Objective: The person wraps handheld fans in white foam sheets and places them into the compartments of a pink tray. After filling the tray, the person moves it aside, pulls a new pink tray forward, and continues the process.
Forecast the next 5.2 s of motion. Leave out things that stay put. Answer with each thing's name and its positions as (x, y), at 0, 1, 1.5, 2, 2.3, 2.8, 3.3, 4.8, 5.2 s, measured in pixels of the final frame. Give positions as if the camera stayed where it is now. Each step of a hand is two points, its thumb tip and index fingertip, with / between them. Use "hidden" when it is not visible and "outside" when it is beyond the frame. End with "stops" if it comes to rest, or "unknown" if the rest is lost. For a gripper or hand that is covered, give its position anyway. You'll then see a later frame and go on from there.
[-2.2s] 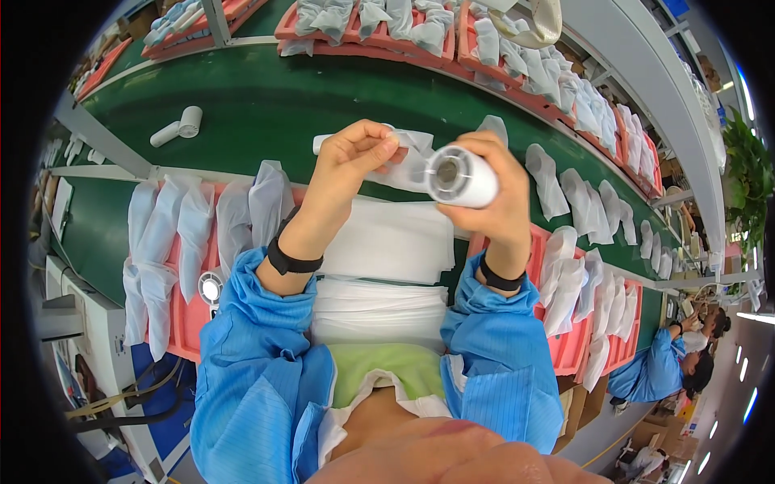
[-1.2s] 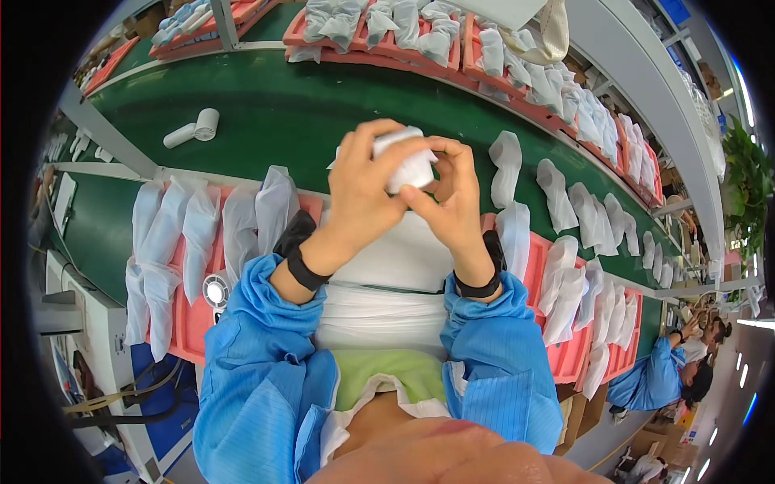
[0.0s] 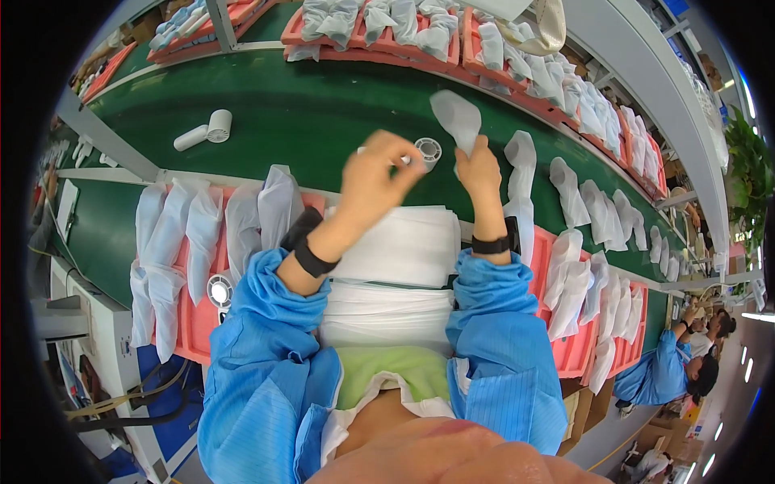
white handheld fan: (460, 123) (533, 179) stops
white foam sleeve: (458, 121) (533, 179) stops
white handheld fan: (414, 154) (502, 153) (442, 171) (431, 153) (429, 157) (413, 125) (450, 116) (389, 136) (384, 139)
white foam sleeve: (397, 244) (403, 239) (397, 166) (423, 140) (429, 157) (413, 125) (453, 130) (389, 136) (381, 137)
left hand: (420, 171)/(414, 160) (436, 211)/(434, 208) (395, 138)/(398, 141) (430, 191)/(436, 181) (419, 174)/(426, 132) (395, 140)/(375, 108) (386, 136)/(376, 128) (361, 117)/(353, 107) (349, 119)/(343, 109)
right hand: (460, 156)/(475, 144) (507, 165)/(532, 142) (421, 195)/(440, 142) (419, 170)/(440, 124) (406, 171)/(437, 132) (407, 176)/(418, 139) (429, 153)/(444, 136) (408, 179)/(419, 143) (406, 181)/(414, 145)

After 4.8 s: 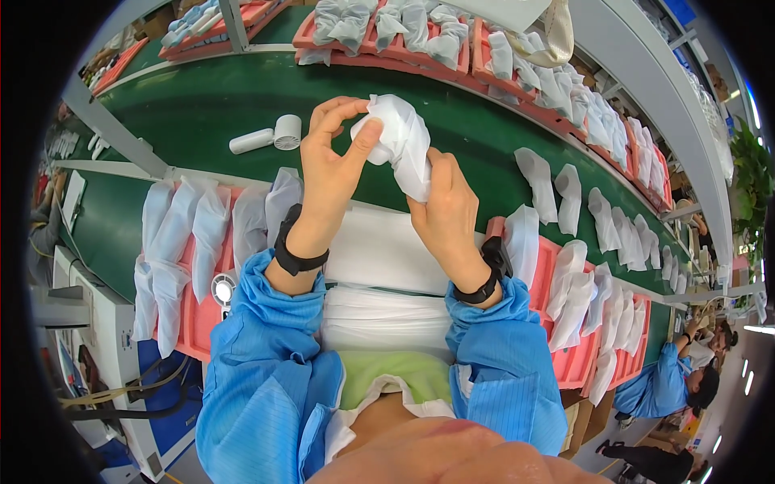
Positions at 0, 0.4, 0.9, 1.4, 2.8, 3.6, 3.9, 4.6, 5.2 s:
white handheld fan: (400, 143) (395, 146) (405, 148) (446, 137) (505, 172) stops
white foam sleeve: (400, 143) (393, 143) (405, 148) (446, 137) (505, 172) stops
white handheld fan: (271, 137) (271, 137) (271, 137) (271, 137) (406, 118) (433, 181) (436, 165) (424, 162) (416, 151)
white foam sleeve: hidden hidden hidden (390, 252) (415, 254) (399, 167) (417, 149) (412, 157) (419, 150)
left hand: (373, 123)/(365, 113) (361, 125)/(356, 115) (378, 135)/(368, 125) (387, 127)/(380, 123) (448, 240)/(444, 233) (402, 142)/(407, 143) (435, 189)/(437, 182) (406, 168)/(418, 135) (431, 177)/(417, 159)
right hand: (417, 187)/(429, 151) (415, 188)/(424, 152) (404, 187)/(419, 161) (454, 164)/(462, 149) (442, 141)/(467, 99) (422, 200)/(436, 147) (415, 183)/(434, 129) (399, 186)/(433, 138) (427, 174)/(430, 151)

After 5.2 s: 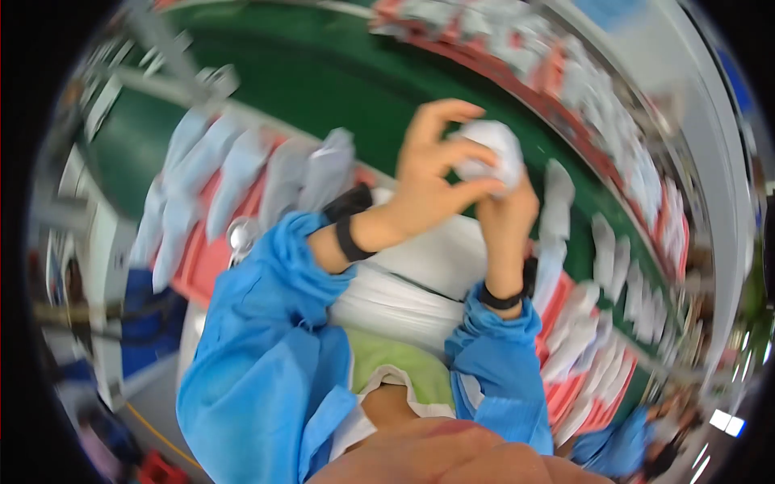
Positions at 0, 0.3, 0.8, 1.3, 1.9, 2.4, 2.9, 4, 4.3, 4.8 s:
white handheld fan: (489, 155) (524, 159) (504, 150) (508, 153) (523, 169) (545, 212) stops
white foam sleeve: (489, 155) (525, 159) (504, 150) (511, 158) (523, 169) (545, 212) stops
pink compartment tray: hidden hidden hidden hidden hidden hidden (412, 450) outside outside (383, 271)
left hand: (495, 184)/(487, 163) (511, 177)/(497, 165) (490, 141)/(481, 138) (486, 164)/(483, 154) (482, 221)/(483, 217) (476, 241)/(477, 236) (400, 354)/(408, 349) (401, 366)/(406, 361) (381, 432)/(389, 425) (254, 379)/(245, 340)
right hand: (483, 178)/(492, 158) (498, 178)/(508, 161) (488, 175)/(503, 152) (482, 185)/(495, 158) (509, 183)/(525, 168) (630, 368)/(655, 357) (441, 428)/(440, 426) (441, 478)/(449, 483) (473, 465)/(483, 460) (403, 418)/(420, 392)

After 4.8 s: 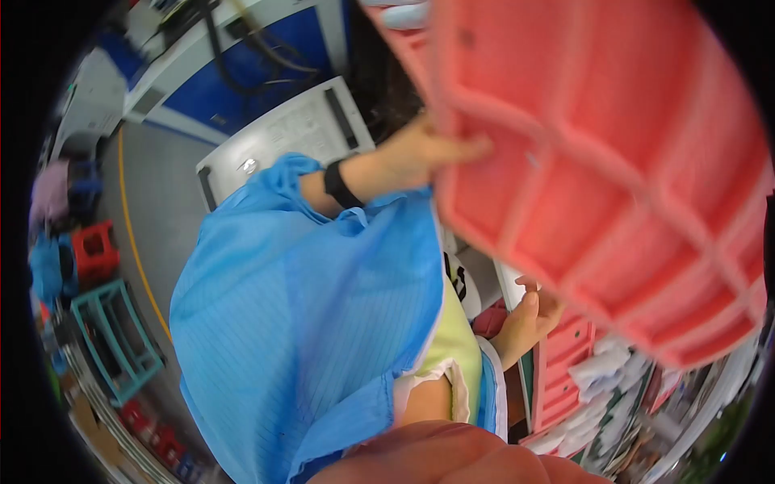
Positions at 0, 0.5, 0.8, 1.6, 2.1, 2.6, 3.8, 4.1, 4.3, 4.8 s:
white handheld fan: (559, 41) (559, 41) (559, 41) (559, 41) (559, 41) (559, 41) (559, 41) (559, 41) (559, 41) (559, 58)
pink compartment tray: (599, 169) (272, 139) (283, 145) (365, 158) (365, 158) (365, 158) (365, 158) (365, 158) (365, 158) hidden
stack of white foam sheets: (511, 286) (511, 286) (511, 286) (534, 223) (537, 219) (540, 221) (580, 186) stops
left hand: (472, 147)/(483, 119) (224, 196)/(233, 192) (218, 169)/(208, 173) (537, 204)/(553, 202) (536, 202)/(549, 184) (525, 211)/(546, 193) (540, 185)/(582, 179) (542, 191)/(582, 185) (548, 188)/(587, 186) (554, 68)/(563, 59)
right hand: (536, 291)/(561, 275) (568, 285)/(577, 279) (575, 286)/(584, 281) (555, 253)/(573, 236) (563, 241)/(569, 225) (552, 238)/(569, 218) (580, 198)/(587, 186) (582, 201)/(588, 186) (586, 202)/(593, 184) (586, 201)/(593, 182)

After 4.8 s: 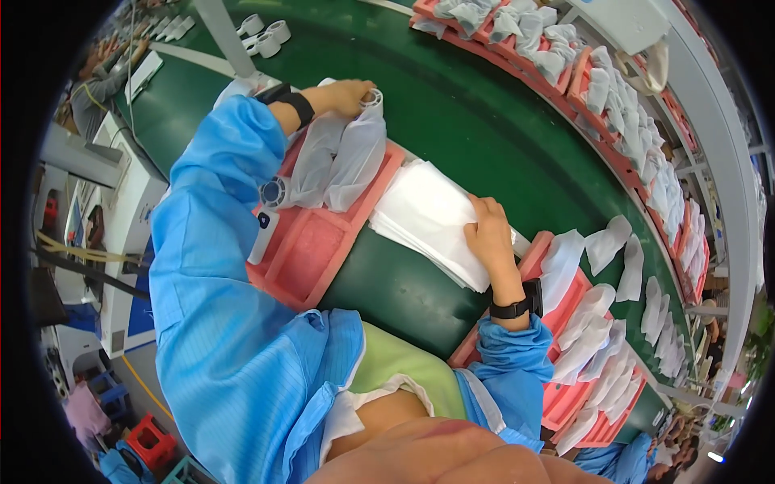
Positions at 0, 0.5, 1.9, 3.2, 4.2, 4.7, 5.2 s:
white handheld fan: (361, 96) (449, 135) (590, 245) (459, 164) (466, 152) (438, 107) (423, 106)
white foam sleeve: (426, 218) (426, 218) (473, 234) (446, 138) (465, 152) (436, 103) (420, 100)
left hand: (367, 107)/(373, 86) (442, 162)/(468, 123) (500, 219)/(495, 217) (461, 124)/(475, 131) (490, 172)/(498, 133) (478, 152)/(478, 133) (425, 92)/(422, 84)
right hand: (475, 222)/(472, 197) (488, 220)/(521, 183) (587, 258)/(621, 240) (479, 183)/(511, 137) (467, 196)/(486, 159) (494, 177)/(514, 159) (469, 175)/(492, 166)

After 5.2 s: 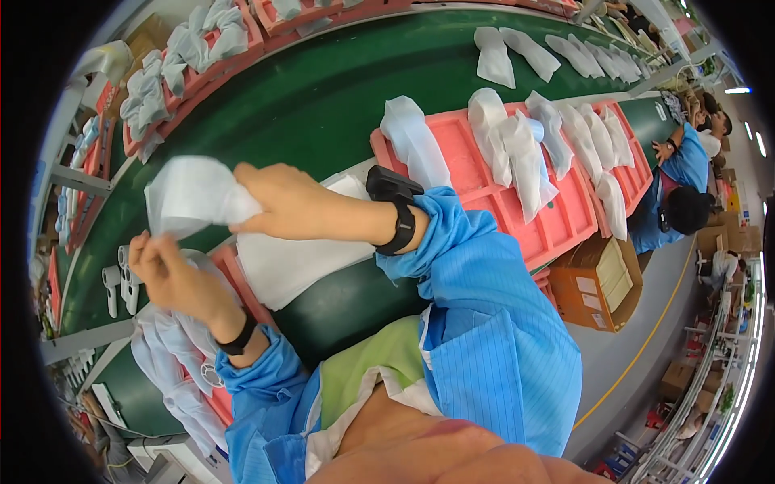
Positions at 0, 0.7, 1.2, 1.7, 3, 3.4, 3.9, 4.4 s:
white handheld fan: (206, 196) (309, 103) stops
white foam sleeve: (200, 196) (309, 103) stops
pair of foam-wrapped white fans: (509, 151) (509, 151) (497, 131) (459, 116) (615, 176) (625, 167) hidden hidden
foam-wrapped blue fan: (550, 133) (550, 133) (550, 133) (550, 133) (550, 133) (550, 133) (546, 123) (368, 316)
left hand: (164, 233)/(158, 232) (217, 195)/(221, 188) (242, 193)/(248, 187) (256, 191)/(262, 187) (265, 222)/(267, 223) (304, 223)/(302, 226) (353, 277)/(349, 274) (437, 344)/(419, 288)
right hand: (248, 217)/(250, 188) (410, 119)/(422, 89) (512, 163)/(531, 160) (452, 135)/(479, 124) (612, 186)/(615, 176) (611, 171)/(621, 155) (538, 115)/(544, 100) (418, 308)/(391, 261)

